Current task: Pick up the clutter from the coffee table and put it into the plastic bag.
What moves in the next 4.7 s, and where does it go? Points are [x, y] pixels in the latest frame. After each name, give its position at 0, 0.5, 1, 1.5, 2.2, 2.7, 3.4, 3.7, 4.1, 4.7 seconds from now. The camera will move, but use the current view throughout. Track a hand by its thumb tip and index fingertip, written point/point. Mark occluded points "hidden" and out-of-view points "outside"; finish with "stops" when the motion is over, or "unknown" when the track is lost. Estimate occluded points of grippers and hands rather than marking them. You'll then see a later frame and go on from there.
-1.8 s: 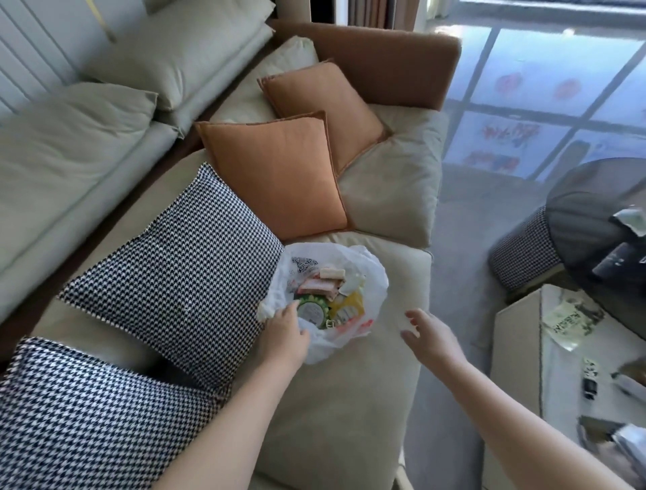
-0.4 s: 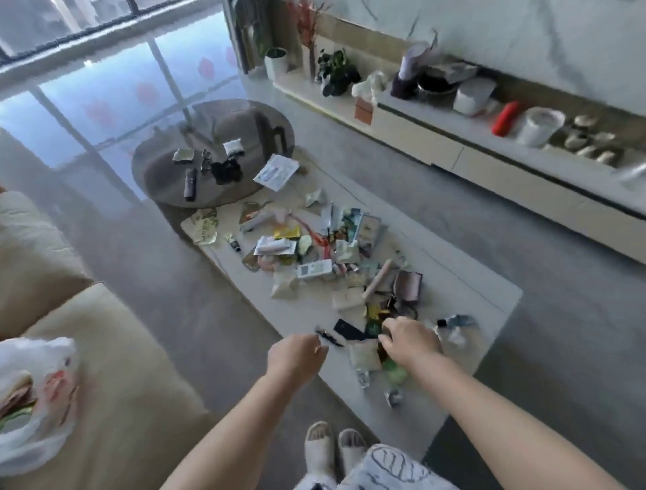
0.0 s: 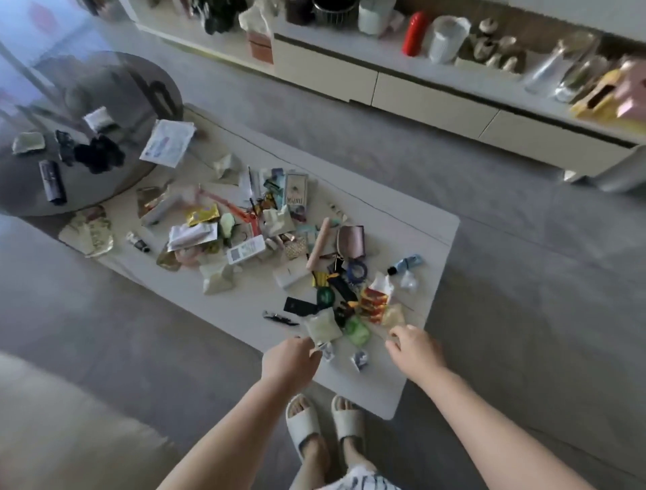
small clear round container: [326, 351] [326, 351] [329, 351] [330, 352] [321, 345] [264, 332] outside outside outside outside
small round container with white lid: [359, 360] [359, 360] [357, 358] [363, 344] [364, 350] [313, 317] outside outside outside outside
green packet: [356, 330] [356, 330] [356, 330] [355, 327] [359, 328] [295, 286] outside outside outside outside
left hand: [321, 344]/[316, 341] [331, 355]/[329, 343] [330, 357]/[321, 340] [332, 356]/[324, 341] [326, 349]/[315, 342] [266, 331]/[255, 330] outside outside outside outside
right hand: [388, 335]/[389, 331] [361, 358]/[364, 342] [355, 360]/[354, 346] [353, 331]/[370, 320] [353, 333]/[360, 333] [298, 291]/[302, 297] outside outside outside outside

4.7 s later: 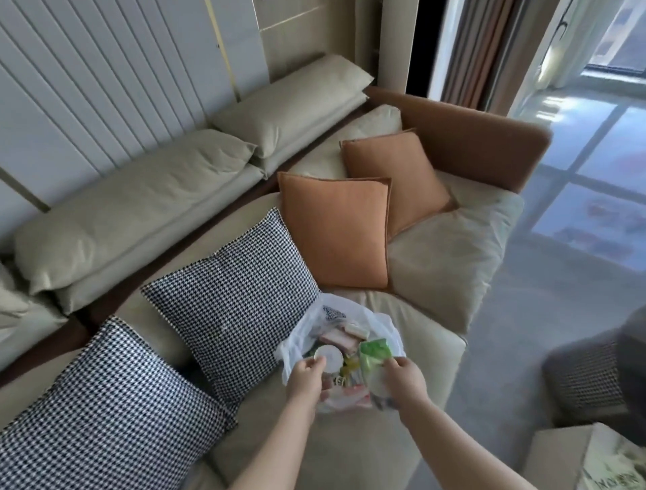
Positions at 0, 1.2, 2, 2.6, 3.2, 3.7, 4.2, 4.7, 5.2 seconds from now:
left hand: [322, 358]/[323, 362] [355, 356]/[357, 351] outside outside unknown
right hand: [388, 363]/[379, 366] [392, 373]/[389, 371] outside unknown

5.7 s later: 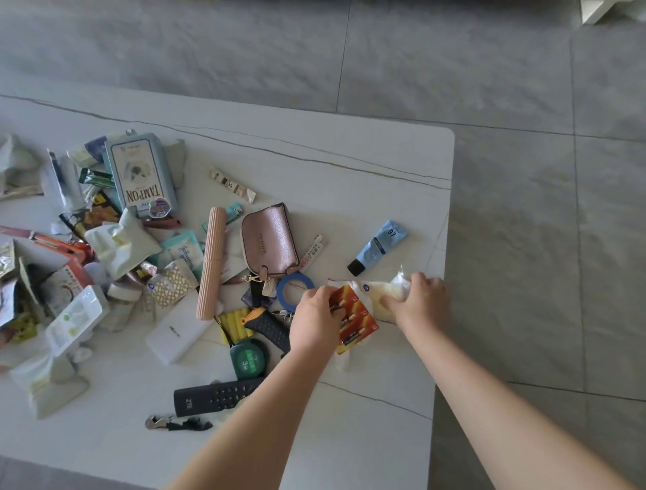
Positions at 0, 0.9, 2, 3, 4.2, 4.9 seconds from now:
red and yellow battery pack: [350, 317] [291, 413] hidden hidden hidden hidden
white glove: [348, 288] [288, 342] hidden hidden outside outside
pale yellow packet: [384, 299] [375, 337] hidden hidden outside outside
small clear bag of white items: [401, 280] [396, 311] hidden hidden hidden hidden
left hand: [339, 304]/[334, 286] [284, 386]/[275, 374] unknown
right hand: [384, 296]/[409, 285] [381, 357]/[390, 307] unknown

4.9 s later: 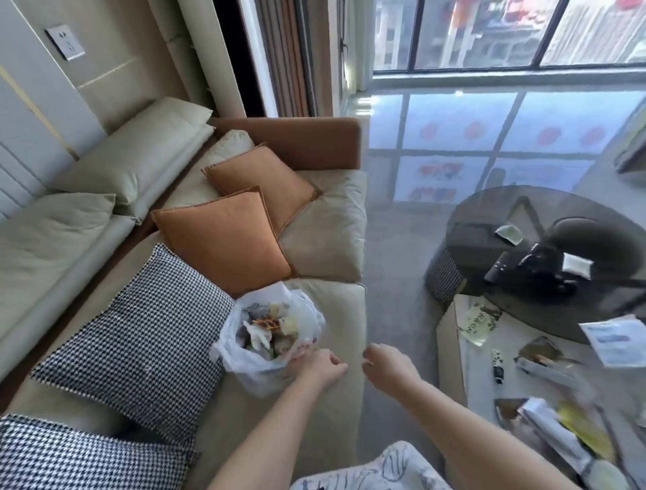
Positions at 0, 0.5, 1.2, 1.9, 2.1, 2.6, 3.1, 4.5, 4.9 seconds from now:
left hand: [348, 361]/[340, 361] outside/[480, 478] outside outside outside outside outside outside outside
right hand: [366, 360]/[362, 356] [519, 486]/[514, 484] outside outside outside outside outside outside outside

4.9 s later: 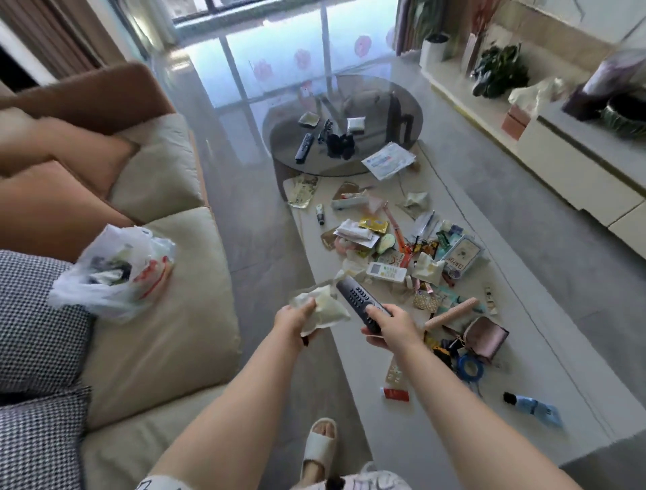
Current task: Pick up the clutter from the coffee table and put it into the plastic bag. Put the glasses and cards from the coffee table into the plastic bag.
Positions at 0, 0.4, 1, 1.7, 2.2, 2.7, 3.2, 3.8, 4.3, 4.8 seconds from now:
translucent cream sachet: [321, 308] [228, 292] [101, 277] [83, 258] [95, 258] [114, 270] stops
black remote control: [362, 302] [268, 270] [153, 236] [109, 223] [113, 242] [127, 257] stops
left hand: [315, 302]/[311, 302] [213, 289]/[207, 284] [74, 270]/[81, 277] [56, 256]/[66, 256] [78, 251]/[78, 258] [96, 269]/[92, 277] [98, 234]/[94, 237] [212, 199]/[212, 204] [322, 214]/[322, 218] [393, 287]/[392, 288]
right hand: [368, 307]/[367, 308] [271, 282]/[267, 279] [128, 236]/[126, 236] [91, 202]/[89, 205] [90, 228]/[91, 232] [119, 251]/[112, 253] [116, 218]/[125, 220] [223, 196]/[234, 198] [345, 230]/[351, 235] [409, 311]/[415, 318]

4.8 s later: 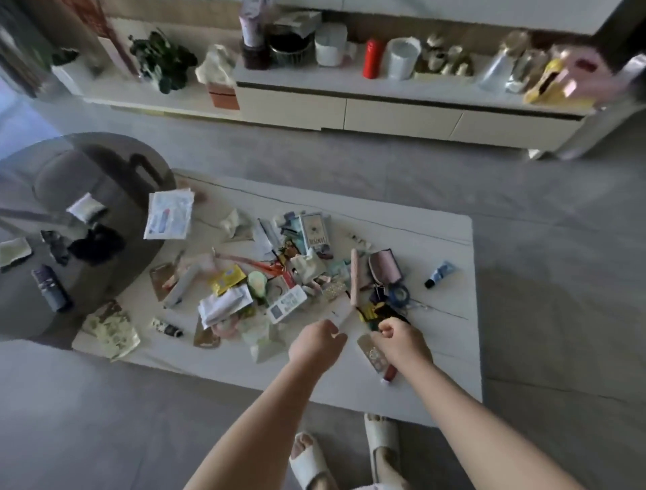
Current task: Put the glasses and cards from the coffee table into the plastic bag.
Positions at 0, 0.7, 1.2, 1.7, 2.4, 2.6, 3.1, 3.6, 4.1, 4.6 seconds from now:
pink zip purse: [385, 267] [385, 267] [386, 266] [383, 269] [381, 264] [367, 259] [329, 251] [213, 333] outside outside
blue tube with black cap: [439, 274] [439, 274] [438, 265] [420, 262] [408, 254] [403, 248] [369, 242] [266, 276] [59, 454] outside
small flat white labeled packet: hidden [404, 273] [404, 273] [404, 273] [402, 264] [395, 260] [365, 261] [262, 301] outside outside
left hand: [343, 329]/[337, 327] [397, 285]/[393, 289] [382, 270]/[368, 259] [383, 273]/[369, 273] [376, 265]/[370, 265] [364, 259]/[357, 263] [325, 256]/[321, 260] [219, 358]/[210, 349] outside outside
right hand: [373, 330]/[376, 326] [433, 284]/[436, 284] [426, 267]/[433, 264] [417, 272]/[430, 259] [397, 262]/[398, 260] [389, 259]/[391, 259] [362, 259]/[361, 260] [269, 306]/[263, 298] outside/[68, 460] outside

